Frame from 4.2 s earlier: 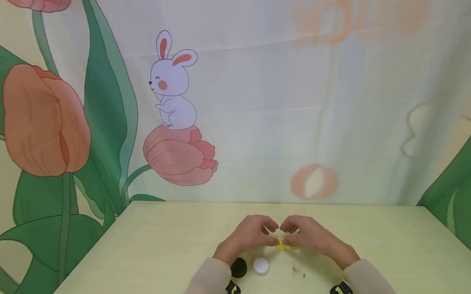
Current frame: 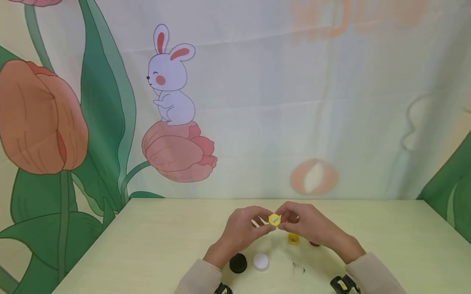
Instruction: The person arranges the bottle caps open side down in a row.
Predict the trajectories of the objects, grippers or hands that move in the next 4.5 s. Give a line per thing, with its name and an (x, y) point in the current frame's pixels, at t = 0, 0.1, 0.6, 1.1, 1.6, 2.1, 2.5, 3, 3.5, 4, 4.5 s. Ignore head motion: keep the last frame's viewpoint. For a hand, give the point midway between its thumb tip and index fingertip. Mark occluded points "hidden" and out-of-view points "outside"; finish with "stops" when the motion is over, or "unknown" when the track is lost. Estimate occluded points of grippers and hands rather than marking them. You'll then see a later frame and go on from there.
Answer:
light yellow bottle cap: (274, 220) (275, 220) (277, 233) (281, 249) (281, 256) (281, 260) stops
left hand: (271, 216) (271, 217) (272, 228) (275, 244) (274, 250) (274, 253) (274, 254) (276, 243) (278, 229) (286, 225) (285, 228)
right hand: (274, 216) (274, 217) (275, 228) (279, 244) (280, 250) (281, 254) (281, 255) (278, 242) (286, 224) (289, 224) (290, 227)

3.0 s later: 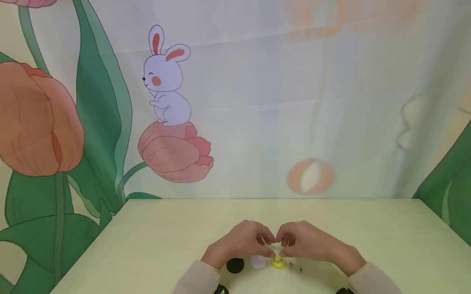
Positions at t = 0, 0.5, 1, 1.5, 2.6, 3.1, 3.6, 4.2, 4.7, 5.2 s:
golden yellow bottle cap with red print: (290, 238) (290, 238) (290, 238) (290, 238) (289, 238) (287, 224) (288, 216) stops
left hand: (272, 242) (275, 229) (283, 225) (282, 228) (280, 232) (282, 218) (283, 213) stops
right hand: (275, 242) (282, 224) (286, 224) (286, 227) (287, 232) (284, 220) (285, 215) stops

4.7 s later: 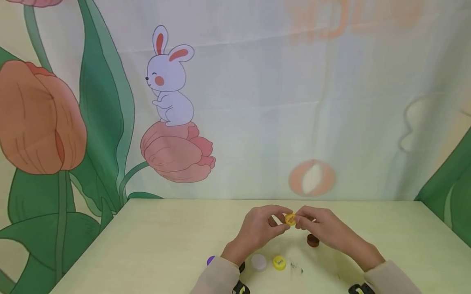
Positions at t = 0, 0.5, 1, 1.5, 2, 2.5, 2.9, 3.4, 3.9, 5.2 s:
golden yellow bottle cap with red print: (291, 219) (290, 219) (291, 221) (291, 228) (293, 244) (297, 256) (297, 259) stops
left hand: (286, 213) (285, 214) (286, 217) (286, 224) (286, 240) (290, 250) (290, 253) (290, 255) (291, 255) (302, 231)
right hand: (289, 215) (287, 215) (288, 218) (289, 225) (290, 240) (295, 250) (295, 252) (296, 254) (296, 254) (309, 231)

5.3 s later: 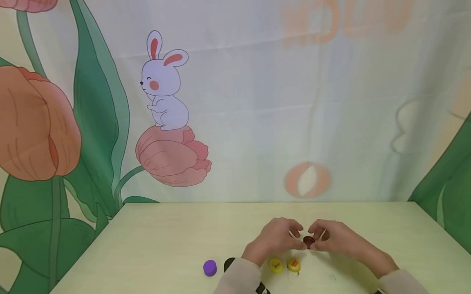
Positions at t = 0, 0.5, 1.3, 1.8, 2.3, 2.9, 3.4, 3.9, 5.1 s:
dark red bottle cap: (309, 242) (309, 244) (307, 233) (305, 229) (304, 229) (305, 230) (305, 230) (307, 235) (310, 257)
left hand: (298, 232) (300, 238) (299, 229) (299, 226) (299, 225) (299, 224) (299, 226) (300, 231) (299, 251)
right hand: (304, 234) (305, 238) (302, 226) (303, 225) (303, 226) (303, 226) (300, 225) (303, 231) (306, 252)

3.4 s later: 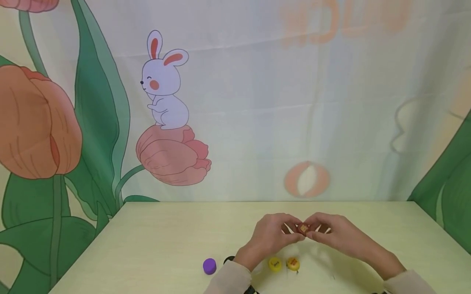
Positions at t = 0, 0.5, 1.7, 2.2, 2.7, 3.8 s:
dark red bottle cap: (304, 229) (306, 234) (309, 256) (310, 259) stops
left hand: (298, 225) (299, 230) (298, 250) (299, 252) (301, 253) (292, 237)
right hand: (299, 224) (302, 230) (305, 251) (307, 252) (308, 254) (303, 238)

